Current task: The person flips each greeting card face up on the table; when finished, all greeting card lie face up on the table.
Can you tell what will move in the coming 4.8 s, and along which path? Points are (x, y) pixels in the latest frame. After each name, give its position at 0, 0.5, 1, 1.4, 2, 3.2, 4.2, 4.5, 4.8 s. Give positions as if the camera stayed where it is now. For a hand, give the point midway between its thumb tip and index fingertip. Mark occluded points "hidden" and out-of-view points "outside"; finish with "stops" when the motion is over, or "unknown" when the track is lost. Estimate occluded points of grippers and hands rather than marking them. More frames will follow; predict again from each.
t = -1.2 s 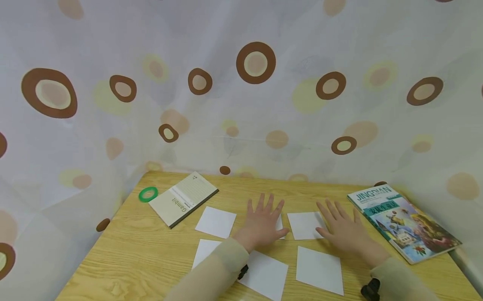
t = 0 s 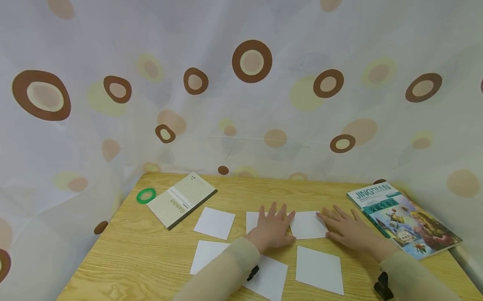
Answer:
white greeting card with plum blossom print: (308, 225) (308, 225) (308, 225) (308, 225) (309, 224) (309, 221) (314, 214) stops
left hand: (299, 222) (300, 227) (301, 227) (301, 227) (304, 226) (306, 227) (306, 216) (305, 211) (304, 210)
right hand: (322, 221) (321, 224) (321, 224) (321, 224) (320, 224) (325, 220) (329, 206) (332, 203) (335, 203)

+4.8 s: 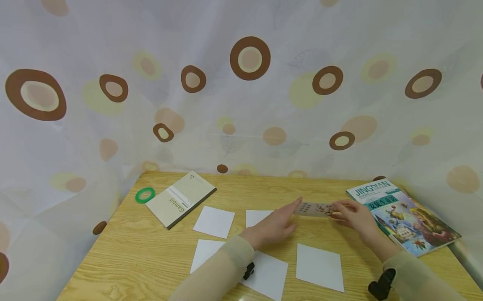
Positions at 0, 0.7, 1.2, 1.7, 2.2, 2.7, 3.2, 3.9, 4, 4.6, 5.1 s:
left hand: (304, 208) (303, 204) (303, 204) (302, 203) (301, 206) (299, 207) (299, 211) (299, 215) (299, 215) (298, 215) (304, 220)
right hand: (334, 200) (335, 198) (336, 199) (338, 197) (337, 201) (335, 204) (333, 209) (331, 209) (330, 210) (328, 209) (331, 215)

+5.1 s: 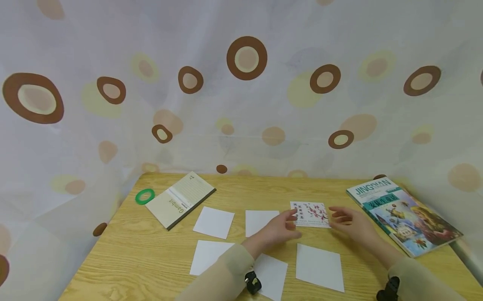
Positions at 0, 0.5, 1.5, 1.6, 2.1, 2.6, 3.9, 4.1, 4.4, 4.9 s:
white greeting card with plum blossom print: (319, 267) (319, 267) (320, 267) (319, 267) (321, 267) (320, 266) (321, 255) (320, 254) (322, 254) (325, 251)
left hand: (303, 219) (301, 231) (304, 245) (304, 245) (305, 247) (305, 245) (304, 242) stops
right hand: (331, 214) (334, 234) (334, 273) (335, 274) (335, 274) (337, 273) (339, 256) (339, 254) (341, 250) (346, 243)

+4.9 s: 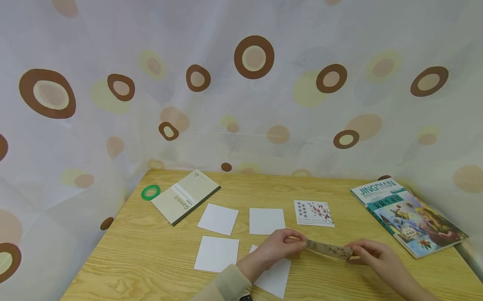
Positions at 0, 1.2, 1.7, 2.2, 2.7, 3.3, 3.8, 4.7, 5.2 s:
right hand: (350, 242) (352, 231) (352, 231) (350, 229) (346, 230) (340, 231) (339, 233) stops

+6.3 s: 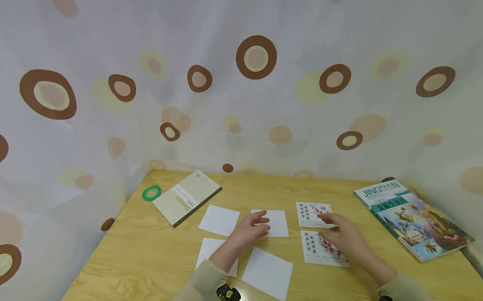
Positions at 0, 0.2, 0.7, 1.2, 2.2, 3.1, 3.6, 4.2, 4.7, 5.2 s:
left hand: (272, 216) (266, 215) (256, 213) (256, 213) (254, 216) (255, 215) (254, 216) (255, 217) (256, 215) (258, 214)
right hand: (321, 221) (313, 219) (300, 221) (293, 223) (285, 227) (284, 225) (284, 221) (288, 212) (290, 208) (293, 203)

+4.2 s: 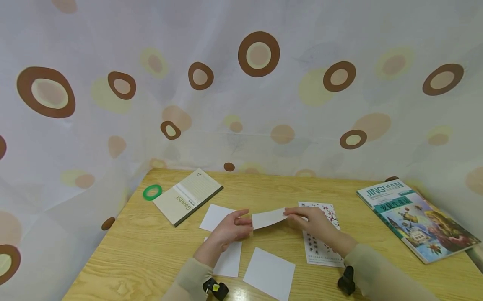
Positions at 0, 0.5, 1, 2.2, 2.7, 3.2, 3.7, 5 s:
white greeting card with plum blossom print: (269, 218) (271, 217) (275, 214) (278, 216) (278, 214) stops
left hand: (256, 217) (258, 215) (260, 214) (263, 213) stops
right hand: (290, 212) (292, 208) (296, 203) (299, 200) (299, 202) (301, 201) (303, 203) (302, 205)

